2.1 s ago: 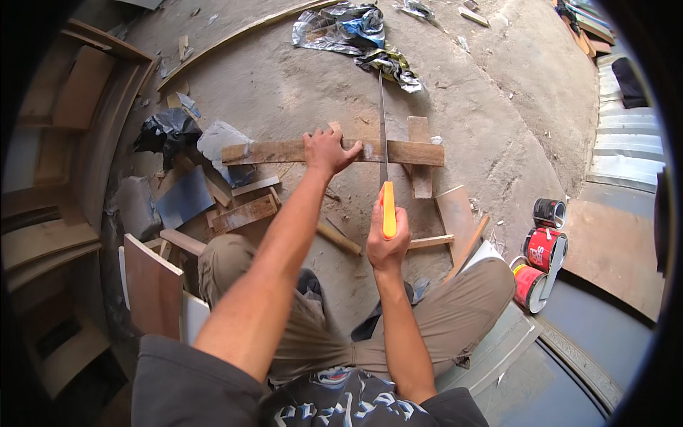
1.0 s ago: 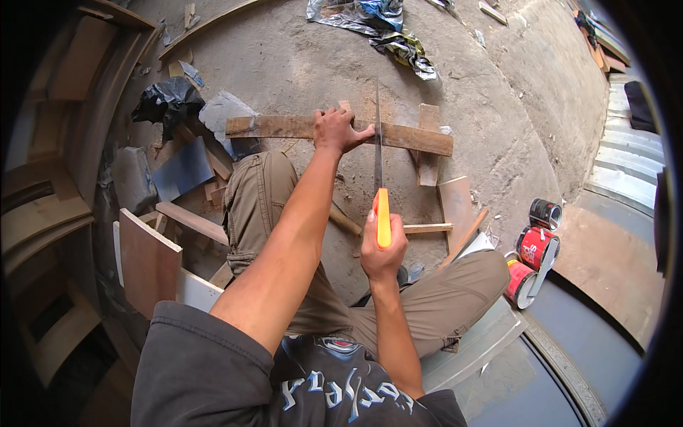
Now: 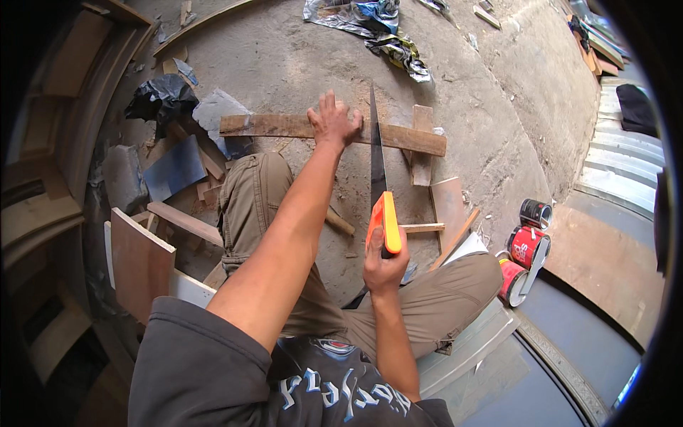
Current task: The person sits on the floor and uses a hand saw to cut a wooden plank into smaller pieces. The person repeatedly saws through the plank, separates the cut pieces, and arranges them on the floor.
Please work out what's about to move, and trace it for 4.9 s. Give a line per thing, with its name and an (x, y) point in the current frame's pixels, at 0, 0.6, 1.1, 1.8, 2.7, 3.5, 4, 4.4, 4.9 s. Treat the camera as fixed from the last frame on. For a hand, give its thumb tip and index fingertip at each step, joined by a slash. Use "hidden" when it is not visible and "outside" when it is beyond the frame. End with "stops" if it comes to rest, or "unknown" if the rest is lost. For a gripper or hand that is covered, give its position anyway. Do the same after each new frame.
hand saw with orange handle: (379, 176) (381, 181) (380, 181) (382, 137) (379, 164) (379, 163) (373, 185) (373, 189) (372, 208)
left hand: (357, 107)/(342, 101) (359, 122)/(346, 130) (356, 117)/(345, 127) (371, 129)/(351, 127) (360, 119)/(349, 123) (372, 127)/(350, 126) stops
right hand: (374, 229)/(376, 230) (377, 227)/(376, 231) (372, 232)/(372, 239) (373, 179)/(373, 188) (373, 212)/(371, 221) (370, 211)/(369, 217) (363, 227)/(363, 235) (358, 236)/(359, 247) (360, 256)/(360, 267)

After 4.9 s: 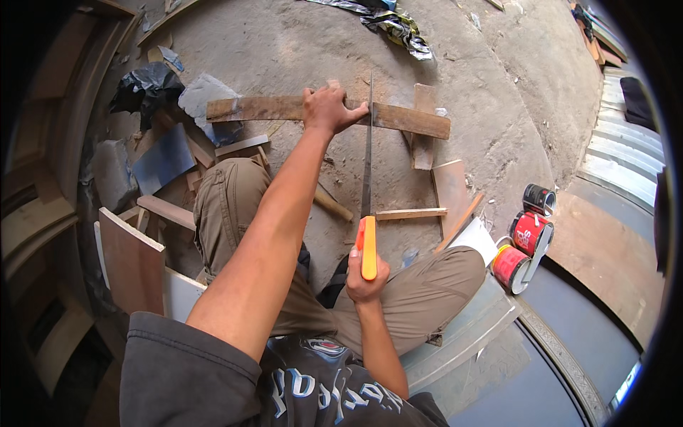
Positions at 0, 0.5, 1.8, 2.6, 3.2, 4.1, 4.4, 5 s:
hand saw with orange handle: (367, 192) (376, 164) (362, 174) (351, 176) (364, 194) (370, 178) (369, 160) (367, 166)
left hand: (367, 106)/(340, 104) (366, 107)/(341, 103) (351, 95)/(340, 103) stops
right hand: (355, 245)/(356, 256) (366, 226)/(366, 240) (352, 231)/(354, 244) (332, 238)/(335, 249) (344, 244)/(347, 259) (359, 219)/(359, 235) stops

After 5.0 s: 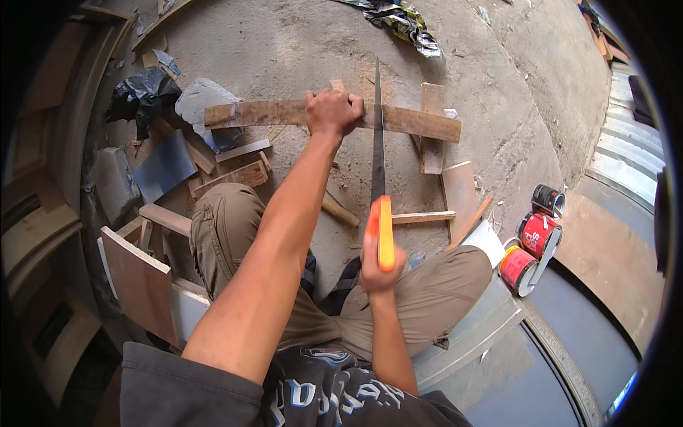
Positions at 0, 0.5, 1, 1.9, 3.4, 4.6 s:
hand saw with orange handle: (379, 176) (385, 156) (382, 177) (391, 149) (384, 174) (386, 171)
right hand: (370, 226)/(370, 243) (369, 218)/(368, 235) (367, 230)/(368, 247) (382, 210)/(380, 224) (381, 217)/(377, 230) (381, 219)/(378, 233)

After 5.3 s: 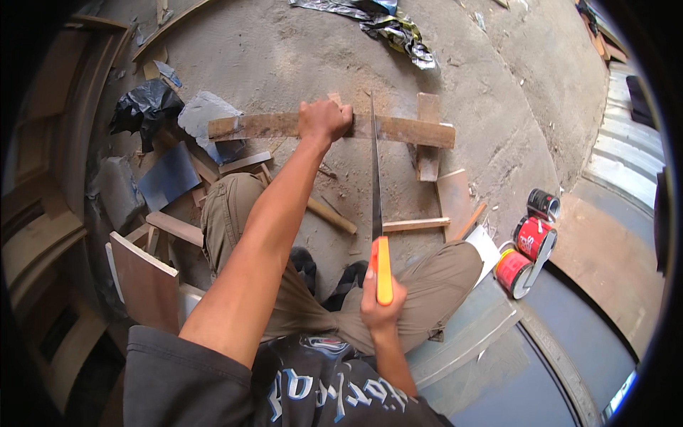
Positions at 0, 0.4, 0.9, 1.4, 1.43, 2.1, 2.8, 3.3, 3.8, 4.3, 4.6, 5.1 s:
hand saw with orange handle: (377, 211) (376, 221) (375, 171) (386, 132) (384, 132) (380, 169) (377, 220) (380, 158) (385, 138) (377, 188) (387, 139) (378, 190)
right hand: (371, 250)/(367, 259) (374, 258)/(372, 267) (373, 219)/(372, 227) (377, 188)/(375, 203) (378, 185)/(377, 201) (372, 218)/(370, 227) (372, 252)/(370, 259) (372, 210)/(372, 225) (379, 194)/(378, 212) (374, 239)/(373, 240) (376, 196)/(375, 212) (373, 244)/(372, 253)

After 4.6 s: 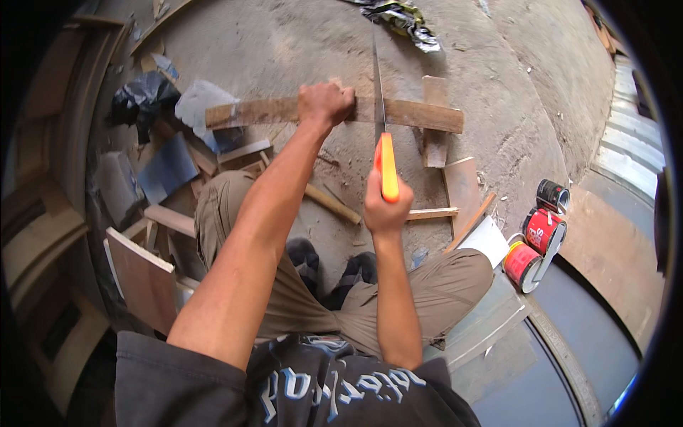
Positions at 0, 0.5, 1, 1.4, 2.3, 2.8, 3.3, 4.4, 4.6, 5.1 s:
hand saw with orange handle: (381, 122) (374, 176) (375, 203) (379, 213) (377, 155) (379, 116) (379, 139) (379, 131) (378, 120) (408, 122)
right hand: (373, 183)/(373, 199) (371, 233)/(371, 244) (370, 250)/(369, 255) (380, 248)/(376, 256) (374, 213)/(375, 227) (365, 158)/(367, 175) (373, 195)/(373, 212) (367, 181)/(368, 195) (379, 148)/(379, 165) (438, 99)/(436, 130)

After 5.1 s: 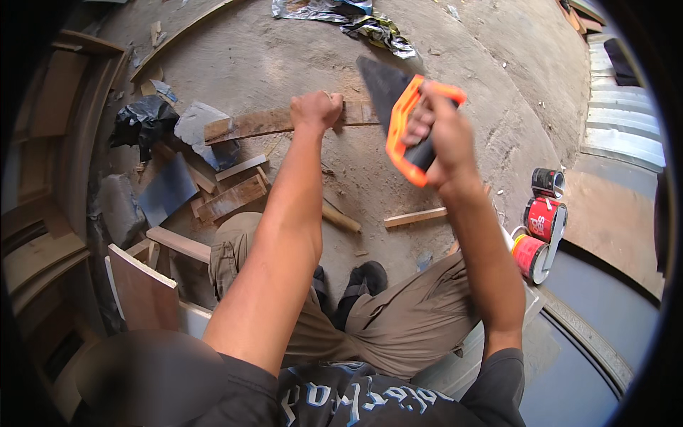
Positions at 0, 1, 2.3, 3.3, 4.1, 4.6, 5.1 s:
hand saw with orange handle: (397, 109) (420, 116) (434, 120) (427, 129) (378, 146) (378, 167) (379, 175)
long brown wooden plank: (323, 114) (325, 109) (324, 109) (320, 111) (322, 127) stops
left hand: (334, 97)/(323, 107) (318, 131)/(312, 81) (344, 124)/(336, 96) (355, 123)/(335, 101) (329, 101)/(320, 110) (331, 102)/(321, 116) (333, 109)/(317, 122)
right hand: (421, 84)/(423, 112) (405, 166)/(407, 164) (417, 163)/(423, 172) (429, 161)/(422, 172) (380, 200)/(383, 212) (376, 227)/(379, 236) (375, 233)/(379, 243)

